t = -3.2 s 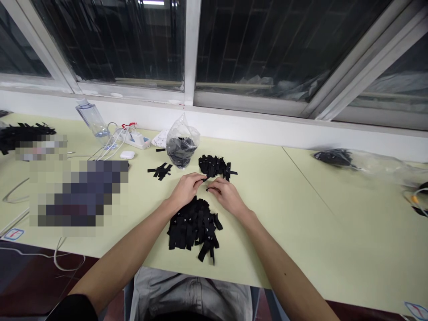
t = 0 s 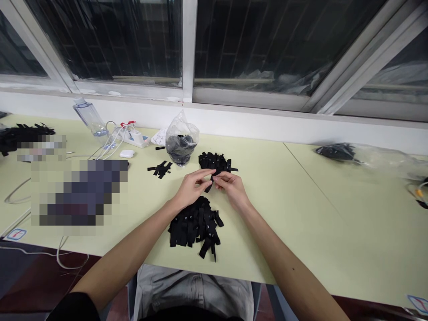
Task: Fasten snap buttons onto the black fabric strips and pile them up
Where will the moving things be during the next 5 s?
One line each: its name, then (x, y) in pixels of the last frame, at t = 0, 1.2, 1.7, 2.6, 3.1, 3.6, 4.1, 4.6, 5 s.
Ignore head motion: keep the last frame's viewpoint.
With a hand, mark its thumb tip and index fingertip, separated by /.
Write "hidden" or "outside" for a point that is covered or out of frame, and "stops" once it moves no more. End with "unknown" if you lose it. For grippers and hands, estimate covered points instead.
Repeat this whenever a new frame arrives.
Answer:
black fabric strip: (211, 183) (214, 181) (214, 182) (215, 182) (231, 173) (222, 178) (220, 179) (207, 188) (209, 186)
small black snap button: (208, 188) (208, 188) (208, 188) (208, 188) hidden hidden hidden (204, 176) (208, 178)
left hand: (210, 181)/(216, 170) (204, 187)/(210, 189) (208, 190)/(209, 191) (213, 193)/(214, 191) (218, 194)/(218, 191) (210, 189)/(209, 188) (207, 188)/(207, 188) (206, 178)/(206, 180) (210, 178)/(210, 179)
right hand: (215, 178)/(216, 179) (218, 177)/(217, 175) (217, 177)/(218, 176) (219, 176)/(219, 175) (236, 168)/(237, 169) (225, 173)/(227, 173) (223, 174)/(225, 175) (210, 183)/(213, 184) (212, 181)/(217, 183)

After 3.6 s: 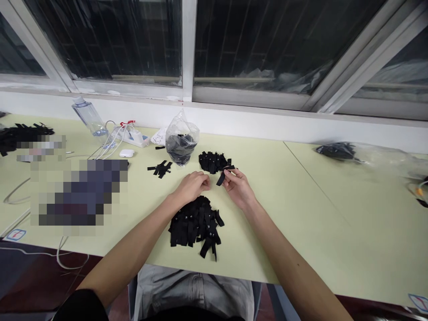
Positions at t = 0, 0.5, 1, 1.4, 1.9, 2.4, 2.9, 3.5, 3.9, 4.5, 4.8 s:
black fabric strip: (222, 177) (220, 179) (208, 187) (210, 185) (210, 185) (211, 185) (210, 186) (210, 185) (207, 182) (210, 185) (210, 184)
left hand: (210, 189)/(209, 188) (207, 187)/(207, 188) (206, 177)/(206, 180) (210, 177)/(211, 178) (211, 178)/(212, 179) (211, 180)/(213, 179) (210, 181)/(213, 181) (214, 182)/(214, 179) (208, 176)/(207, 177) (210, 178)/(211, 179) (210, 178)/(211, 177)
right hand: (225, 172)/(227, 173) (223, 173)/(225, 174) (210, 183)/(213, 183) (212, 180)/(217, 183) (213, 180)/(218, 183) (212, 180)/(219, 184) (212, 182)/(219, 185) (211, 180)/(217, 183) (207, 182)/(209, 181) (210, 180)/(210, 181) (210, 180)/(210, 182)

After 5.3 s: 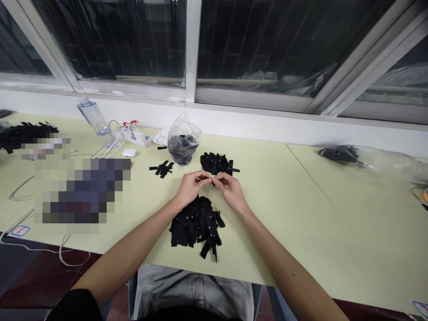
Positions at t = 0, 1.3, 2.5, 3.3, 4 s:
black fabric strip: (213, 183) (213, 184) (214, 164) hidden hidden
black fabric strip: (220, 219) (220, 219) (220, 219) (220, 219) (229, 213)
left hand: (212, 180)/(213, 180) (209, 178)/(210, 174) (200, 170)/(201, 169) (199, 169)/(201, 168) (215, 180)/(218, 181)
right hand: (214, 179)/(214, 183) (212, 181)/(212, 185) (212, 159)/(213, 160) (218, 207)/(217, 204) (236, 207)/(236, 207)

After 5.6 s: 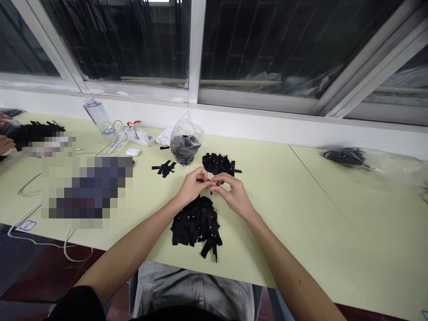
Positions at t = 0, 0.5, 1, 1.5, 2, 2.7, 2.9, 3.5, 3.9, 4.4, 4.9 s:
black fabric strip: (211, 187) (210, 189) (216, 187) (214, 190) (210, 190) (216, 187) (215, 183) (217, 184) (216, 177) (212, 181) (214, 180)
left hand: (215, 182)/(205, 181) (216, 182)/(205, 182) (214, 177)/(210, 177) (217, 183)/(218, 186) (204, 169)/(205, 179) (218, 184)/(213, 184) (219, 188)/(214, 187) (215, 185)/(215, 184) (211, 178)/(212, 179) stops
right hand: (212, 187)/(211, 184) (211, 186)/(211, 184) (216, 181)/(215, 183) (221, 178)/(219, 182) (213, 186)/(210, 184) (216, 180)/(217, 183) (217, 179)/(217, 182) (219, 176)/(221, 178) (223, 175)/(222, 178) (213, 181)/(214, 178) (215, 181)/(212, 182)

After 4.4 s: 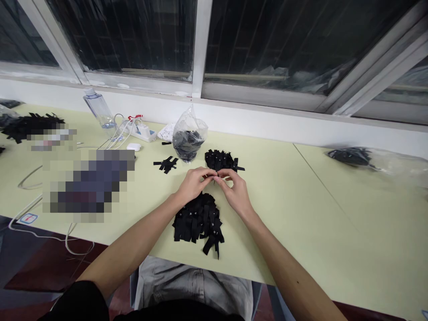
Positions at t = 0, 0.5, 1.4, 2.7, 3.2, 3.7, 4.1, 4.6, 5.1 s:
right hand: (216, 178)/(217, 175) (218, 178)/(215, 179) (219, 179)/(215, 177) (220, 178)/(217, 178) (220, 179)/(217, 179) (220, 180)/(220, 180) (220, 179)/(222, 179) (220, 180)/(221, 183) (220, 182)/(221, 185)

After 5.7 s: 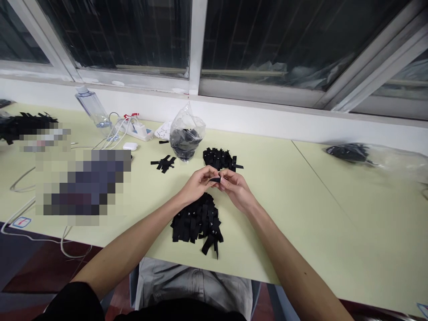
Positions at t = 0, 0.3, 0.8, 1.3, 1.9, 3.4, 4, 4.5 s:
left hand: (221, 181)/(218, 179) (220, 178)/(220, 180) (218, 178)/(221, 182) (216, 181)/(219, 185) (217, 180)/(219, 183) (209, 181)/(214, 184) unknown
right hand: (221, 179)/(222, 181) (221, 177)/(222, 179) (220, 178)/(221, 179) (220, 180)/(220, 181) (222, 180)/(220, 182) (220, 182)/(218, 184) (217, 183)/(212, 185) (219, 182)/(212, 184)

